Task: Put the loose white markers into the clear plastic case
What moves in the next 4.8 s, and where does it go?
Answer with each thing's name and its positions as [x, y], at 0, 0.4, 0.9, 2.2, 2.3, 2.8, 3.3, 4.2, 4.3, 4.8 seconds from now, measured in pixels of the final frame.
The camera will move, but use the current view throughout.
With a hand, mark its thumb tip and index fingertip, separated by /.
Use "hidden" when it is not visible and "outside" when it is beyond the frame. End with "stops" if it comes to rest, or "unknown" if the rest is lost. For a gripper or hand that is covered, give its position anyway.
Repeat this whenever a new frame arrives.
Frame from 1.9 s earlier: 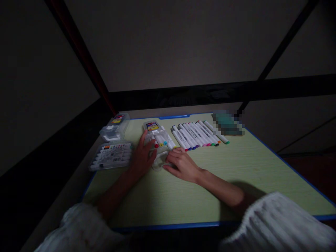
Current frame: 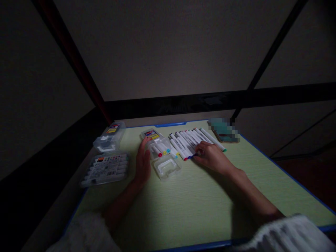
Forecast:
left hand: [149, 149]/[148, 137] [146, 148]/[148, 137] [154, 152]/[150, 145] [159, 155]/[156, 149] [159, 155]/[156, 151] [159, 155]/[156, 152] [160, 155]/[155, 155] stops

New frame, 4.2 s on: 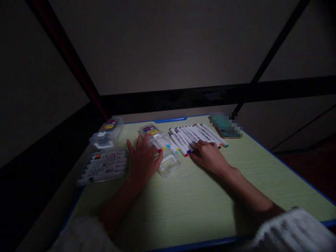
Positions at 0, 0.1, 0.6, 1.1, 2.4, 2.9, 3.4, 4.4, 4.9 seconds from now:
right hand: [192, 153]/[196, 154] [192, 153]/[196, 154] [192, 153]/[196, 154] [192, 153]/[196, 154] [190, 153]/[193, 151] [189, 153]/[189, 150] [187, 153]/[189, 151] [190, 149]/[191, 147] [191, 146]/[191, 145]

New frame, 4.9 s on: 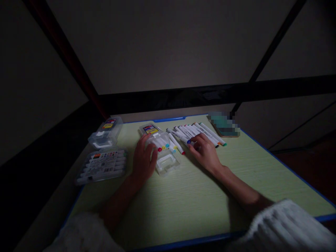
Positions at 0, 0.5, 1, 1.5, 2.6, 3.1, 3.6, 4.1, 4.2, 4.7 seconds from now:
white marker with blue cap: [181, 137] [181, 138] [181, 139] [178, 137] [184, 134] [190, 135] [194, 141] [192, 149] [192, 152] [182, 154]
right hand: [189, 144]/[189, 143] [191, 145]/[188, 143] [185, 147]/[185, 146] [182, 147]/[185, 147] [195, 135]/[195, 133] [201, 136]/[202, 132] [204, 138]/[205, 134] [191, 153]/[191, 145] [190, 156]/[191, 147] [187, 159]/[186, 152]

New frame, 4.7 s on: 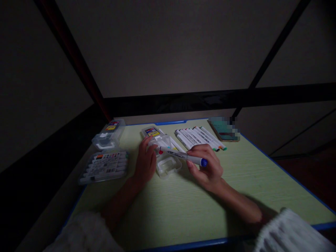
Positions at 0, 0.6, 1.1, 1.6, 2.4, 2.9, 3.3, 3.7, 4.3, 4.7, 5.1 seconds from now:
white marker with blue cap: [183, 156] [174, 157] [171, 156] [167, 156] [163, 156] [162, 155] [161, 152] [160, 152] [160, 155] stops
right hand: [187, 161]/[187, 154] [179, 165]/[176, 159] [175, 165]/[180, 160] [174, 164]/[172, 160] [171, 166]/[168, 162] [171, 166]/[173, 167] [172, 164]/[168, 162] [172, 163]/[165, 161] [174, 167]/[166, 169] [169, 172]/[162, 168] [168, 173]/[161, 166]

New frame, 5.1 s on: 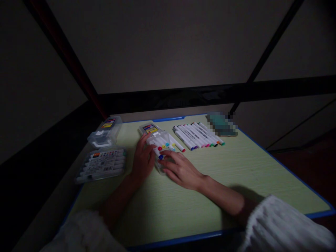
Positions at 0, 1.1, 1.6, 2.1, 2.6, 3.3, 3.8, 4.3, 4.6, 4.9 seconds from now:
white marker with blue cap: [157, 152] [156, 151] [155, 150] [154, 149] [155, 150] [153, 149] [151, 146] stops
left hand: [152, 150]/[157, 149] [155, 156]/[163, 153] [154, 155]/[161, 152] [156, 156]/[161, 151] [157, 155]/[161, 152] [160, 155]/[160, 151] [158, 153]/[158, 150] [158, 152]/[158, 148] stops
right hand: [165, 170]/[158, 163] [168, 163]/[163, 159] [169, 161]/[164, 160] [170, 159]/[167, 157] [170, 159]/[168, 158] stops

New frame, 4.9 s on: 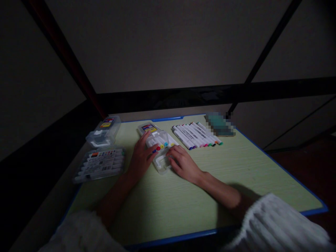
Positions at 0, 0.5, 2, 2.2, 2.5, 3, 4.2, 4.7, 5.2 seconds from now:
right hand: [170, 159]/[166, 159] [170, 159]/[166, 159] [169, 159]/[166, 160] [170, 159]/[166, 160] [169, 159]/[166, 161] [169, 158]/[166, 160] [198, 141]/[199, 145] [193, 145]/[196, 147] [191, 147]/[195, 148]

